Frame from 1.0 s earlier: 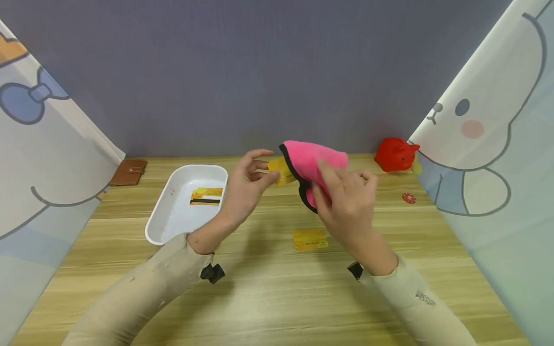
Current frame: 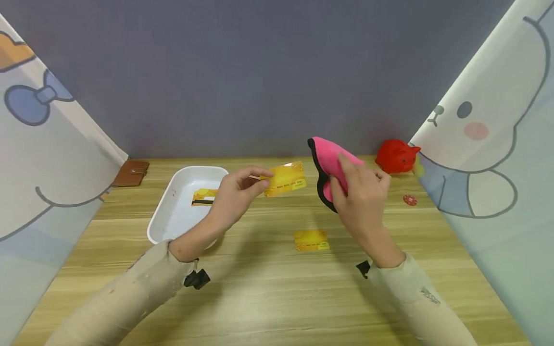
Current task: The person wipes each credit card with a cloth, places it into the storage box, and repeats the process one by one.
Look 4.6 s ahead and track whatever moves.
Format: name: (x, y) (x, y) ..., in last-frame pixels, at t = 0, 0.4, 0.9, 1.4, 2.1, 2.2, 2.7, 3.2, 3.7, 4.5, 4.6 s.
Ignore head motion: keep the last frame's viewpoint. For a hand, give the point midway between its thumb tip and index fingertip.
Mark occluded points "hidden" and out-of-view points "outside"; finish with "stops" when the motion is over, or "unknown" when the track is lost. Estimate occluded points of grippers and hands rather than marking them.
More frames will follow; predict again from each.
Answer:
pink and black cloth: (331, 167) (334, 165) (334, 166) (333, 166) (320, 162) (315, 163) (308, 167) (327, 161) (297, 171) (331, 174) (332, 174)
yellow credit card: (285, 179) (285, 174) (288, 185) (283, 177) (289, 169) (291, 171) (288, 175) (285, 169) (263, 168) (232, 166) (222, 165)
left hand: (270, 180) (267, 176) (274, 186) (271, 166) (281, 166) (285, 168) (289, 171) (273, 169) (284, 184) (215, 165) (206, 164)
right hand: (339, 164) (345, 163) (345, 164) (343, 164) (331, 165) (324, 165) (311, 169) (336, 159) (297, 174) (337, 162) (340, 162)

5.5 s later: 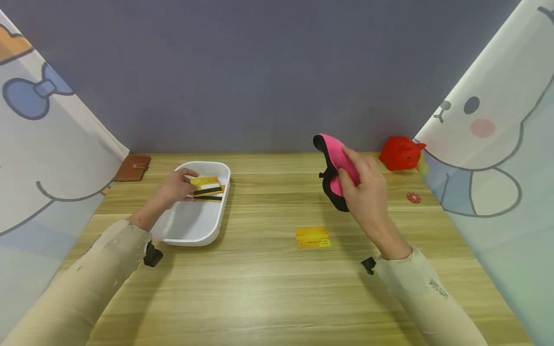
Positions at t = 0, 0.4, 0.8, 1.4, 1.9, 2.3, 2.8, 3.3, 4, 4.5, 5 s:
pink and black cloth: (338, 168) (341, 168) (340, 168) (341, 168) (339, 172) (340, 173) (340, 173) (340, 174) (347, 171) (342, 167) (316, 167)
yellow credit card: (313, 237) (313, 237) (313, 237) (313, 237) (313, 237) (315, 237) (316, 233) (316, 232) (310, 222) (295, 177) (293, 175)
left hand: (192, 182) (192, 185) (191, 186) (261, 193) (305, 237) (309, 238) (309, 239) (306, 240) (303, 220) (285, 176) (291, 163)
right hand: (345, 158) (350, 157) (349, 157) (351, 157) (350, 161) (351, 161) (352, 161) (352, 163) (359, 162) (356, 159) (327, 172)

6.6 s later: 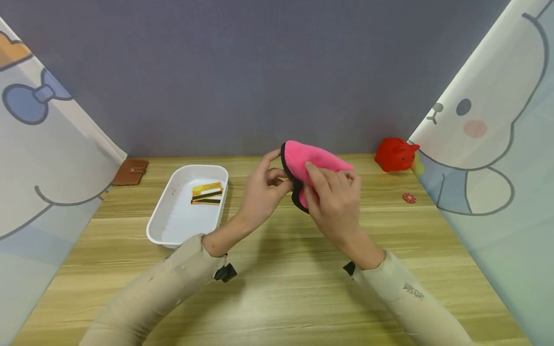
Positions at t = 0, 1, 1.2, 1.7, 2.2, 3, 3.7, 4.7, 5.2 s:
pink and black cloth: (306, 168) (339, 162) (339, 163) (338, 162) (332, 160) (314, 164) (325, 161) (306, 168) (300, 172)
yellow credit card: hidden (289, 168) (284, 175) (282, 183) (288, 173) (294, 178) (293, 166) hidden hidden
left hand: (290, 166) (268, 173) (270, 176) (271, 172) (276, 166) (293, 174) (279, 165) (275, 175) (278, 176)
right hand: (310, 171) (351, 157) (351, 157) (350, 157) (343, 158) (318, 166) (337, 158) (326, 161) (299, 177)

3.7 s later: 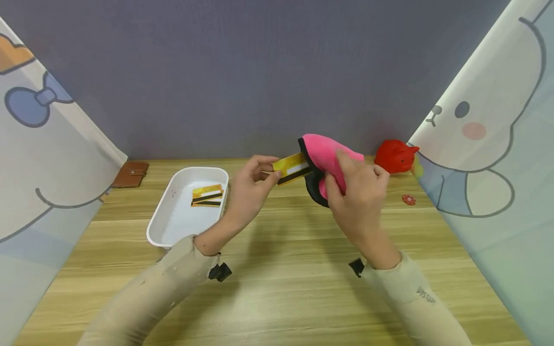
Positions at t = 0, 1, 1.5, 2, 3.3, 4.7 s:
pink and black cloth: (325, 162) (306, 170) (300, 174) (298, 176) (335, 169) (318, 216)
yellow credit card: (293, 167) hidden hidden hidden (228, 163) (208, 188)
left hand: (279, 167) (275, 177) (278, 177) (284, 178) (210, 160) (194, 184)
right hand: (337, 160) (326, 163) (299, 179) (296, 182) (347, 158) (327, 201)

